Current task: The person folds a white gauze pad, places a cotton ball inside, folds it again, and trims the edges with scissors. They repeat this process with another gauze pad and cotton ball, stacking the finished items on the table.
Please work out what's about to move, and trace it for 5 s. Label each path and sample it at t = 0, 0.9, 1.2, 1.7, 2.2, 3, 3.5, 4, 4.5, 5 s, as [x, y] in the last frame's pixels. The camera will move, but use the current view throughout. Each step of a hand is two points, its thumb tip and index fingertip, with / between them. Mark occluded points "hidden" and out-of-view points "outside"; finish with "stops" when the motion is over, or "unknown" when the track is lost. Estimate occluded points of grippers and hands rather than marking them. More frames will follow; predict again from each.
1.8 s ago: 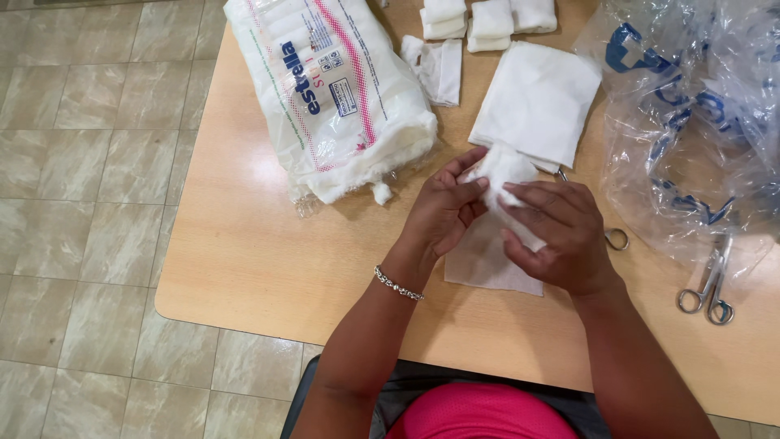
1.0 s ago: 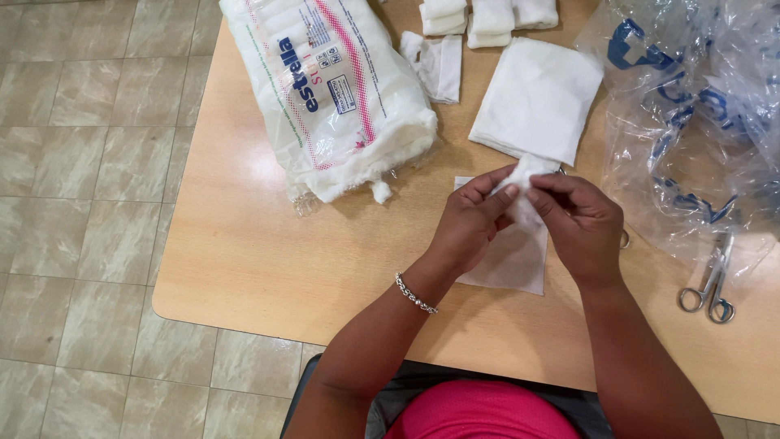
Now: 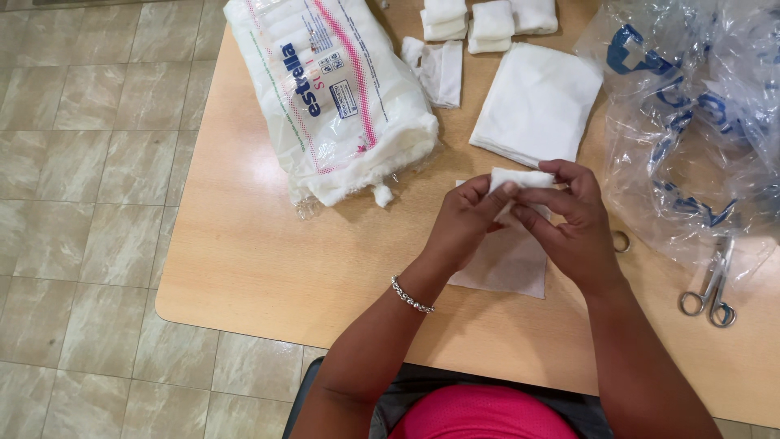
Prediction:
square white cotton pad: [520, 183] [411, 141] [421, 143] [466, 162] [475, 163] [498, 185] [494, 196] [477, 173] [481, 178] [486, 180]
small loose piece of cotton: [417, 60] [406, 60] [389, 45] [503, 146] [531, 150] [546, 183] [542, 191] [544, 181] [540, 182] [531, 188]
Estrella cotton wool package: [331, 95] [297, 77] [306, 82] stops
left hand: [511, 185]/[514, 184] [389, 131]/[357, 124] [407, 132]/[407, 134] [453, 165]/[452, 135] [467, 175]/[464, 149] [484, 197]/[497, 157] [500, 187]/[501, 179] [469, 159]/[467, 149] [486, 174]/[477, 153] [517, 202]/[500, 162]
right hand: [516, 207]/[518, 191] [407, 46]/[411, 27] [396, 38]/[397, 20] [508, 146]/[531, 101] [532, 151]/[553, 136] [522, 178]/[556, 173] [513, 187]/[527, 182] [540, 171]/[545, 167] [530, 186]/[540, 165] [514, 192]/[526, 177]

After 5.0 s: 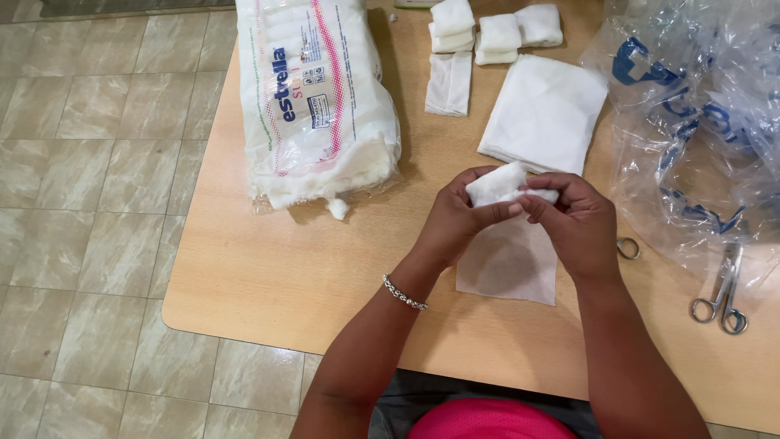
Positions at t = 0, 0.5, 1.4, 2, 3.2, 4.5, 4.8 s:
square white cotton pad: [496, 188] [491, 191] [435, 157] [430, 153] [515, 207] [506, 214] [499, 202]
small loose piece of cotton: [541, 195] [532, 198] [535, 189] hidden [419, 144] stops
left hand: [528, 209]/[509, 170] [511, 204]/[499, 176] [439, 154]/[425, 142] [441, 154]/[423, 138] [519, 208]/[511, 195] [516, 196]/[520, 201] [488, 179]/[493, 185]
right hand: [524, 200]/[535, 184] [523, 200]/[531, 193] [541, 178]/[543, 171] [467, 150]/[462, 137] [532, 205]/[539, 193] [522, 204]/[519, 194] [523, 215]/[540, 183]

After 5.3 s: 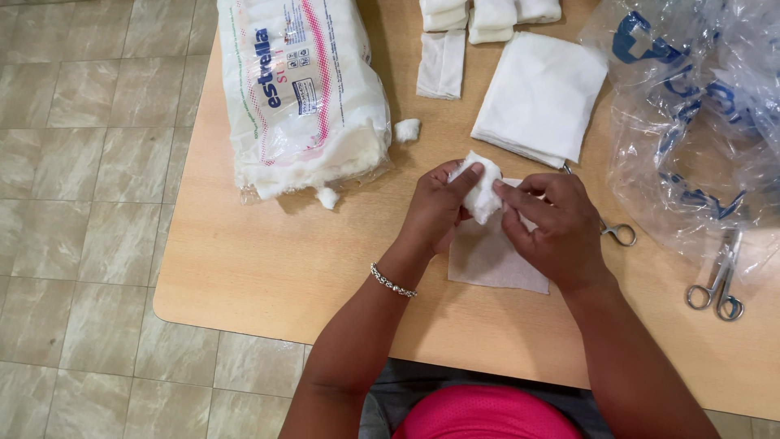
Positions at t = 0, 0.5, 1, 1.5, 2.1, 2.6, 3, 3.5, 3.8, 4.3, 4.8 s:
square white cotton pad: [480, 187] [491, 205] [506, 188] [503, 195] [498, 202] [520, 176] [521, 178] [519, 186] [517, 189] [508, 222] [502, 224]
left hand: [479, 166]/[484, 169] [493, 171]/[496, 180] [487, 175]/[487, 166] [508, 193]/[505, 187] [510, 198]/[500, 186] [510, 203]/[514, 183] [509, 204]/[512, 192] [504, 197]/[505, 166] [499, 201]/[504, 167] [497, 220]/[476, 234] [480, 223]/[481, 217]
right hand: [511, 199]/[501, 187] [503, 214]/[497, 208] [539, 197]/[566, 160] [518, 217]/[545, 176] [511, 223]/[507, 212] [528, 201]/[525, 192] [528, 204]/[528, 184] [522, 214]/[522, 197] [560, 202]/[570, 169] [526, 233]/[544, 218] [521, 231]/[531, 216]

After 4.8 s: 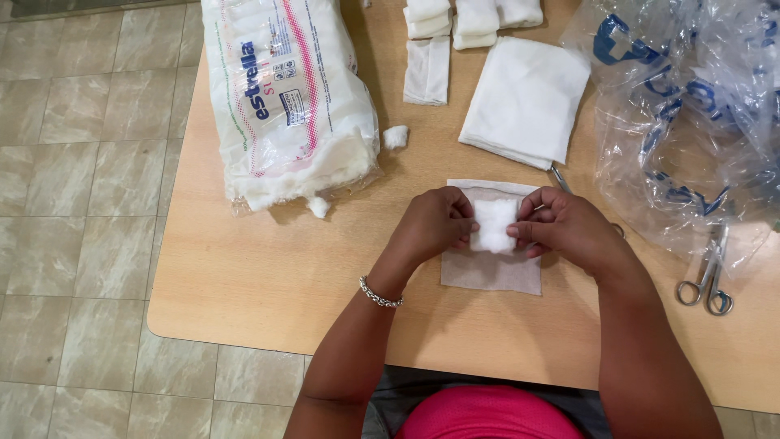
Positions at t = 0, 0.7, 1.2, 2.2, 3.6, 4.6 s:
thin white gauze sheet: [492, 239] [492, 239] [483, 232] [475, 231] [475, 237] [484, 244]
left hand: [471, 226]/[472, 219] [465, 239]/[458, 207] [446, 201]/[439, 163] [446, 214]/[461, 203] [440, 206]/[451, 205] [476, 246]/[474, 234]
right hand: [513, 232]/[522, 217] [488, 250]/[483, 220] [476, 247]/[486, 217] [474, 253]/[467, 214] [534, 215]/[525, 210] [528, 241]/[517, 233]

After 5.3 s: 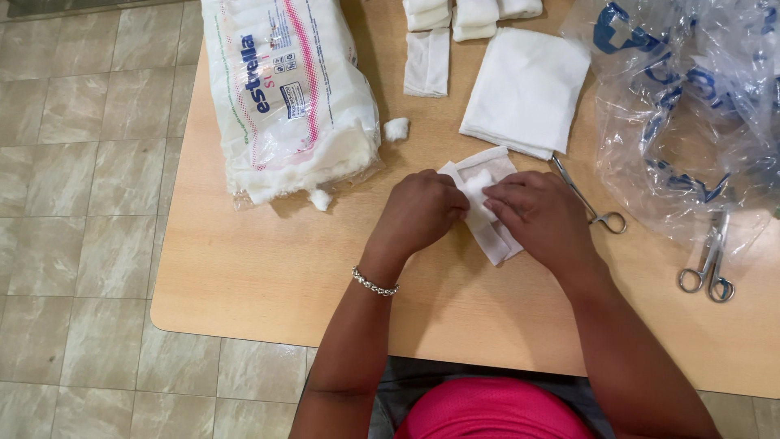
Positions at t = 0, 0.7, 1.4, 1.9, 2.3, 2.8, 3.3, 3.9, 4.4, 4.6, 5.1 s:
square white cotton pad: [483, 195] [489, 203] [496, 213] [490, 212] [480, 212] [474, 215] [487, 221] [483, 219] stops
thin white gauze sheet: [485, 207] [490, 208] [498, 211] [492, 216] [487, 222] [480, 223] [488, 224] [484, 220] stops
left hand: [460, 215]/[465, 213] [474, 216]/[476, 211] [476, 220]/[492, 207] [477, 223]/[485, 220] [474, 219]/[471, 193] [468, 214]/[457, 200] [475, 218]/[479, 213] [470, 209]/[477, 210] [472, 215]/[477, 214] [474, 215]/[477, 212] [479, 221]/[481, 213]
right hand: [490, 203]/[486, 195] [489, 214]/[494, 189] [508, 193]/[519, 175] [489, 199]/[499, 184] [483, 211]/[494, 199] [490, 224]/[485, 217] [495, 238]/[503, 204] [496, 243]/[497, 236] [488, 246]/[483, 237] [485, 257]/[477, 246] [482, 179]/[489, 175]

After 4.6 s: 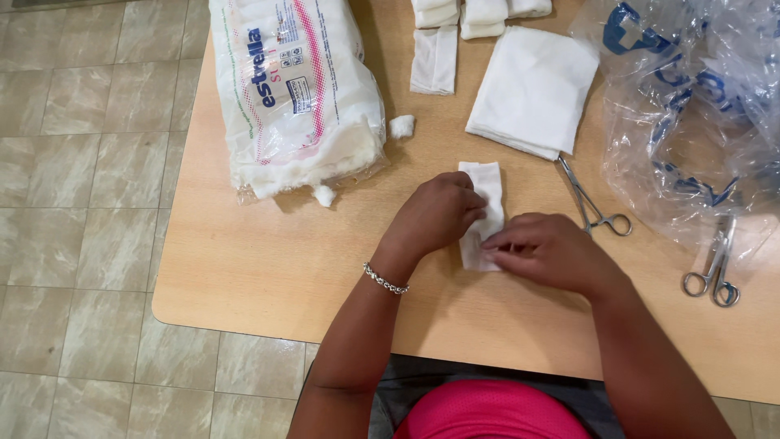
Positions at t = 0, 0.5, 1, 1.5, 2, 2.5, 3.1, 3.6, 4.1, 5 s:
thin white gauze sheet: [484, 216] [484, 219] [486, 218] [486, 218] [489, 222] [490, 215] [493, 190] stops
left hand: [478, 214]/[482, 211] [484, 221]/[486, 212] [484, 218]/[483, 208] [482, 226]/[484, 208] [472, 228]/[478, 201] [472, 226]/[477, 226] [479, 192]/[483, 192] [482, 188]/[485, 192] [496, 187]/[496, 188] [488, 201]/[495, 175]
right hand: [489, 256]/[481, 246] [488, 178]/[494, 175] [497, 167]/[503, 169] [510, 196]/[507, 194] [488, 238]/[501, 225] [489, 232]/[506, 224] [496, 198]/[510, 195] [504, 188]/[505, 189] [510, 182]/[509, 185] [494, 199]/[495, 193]

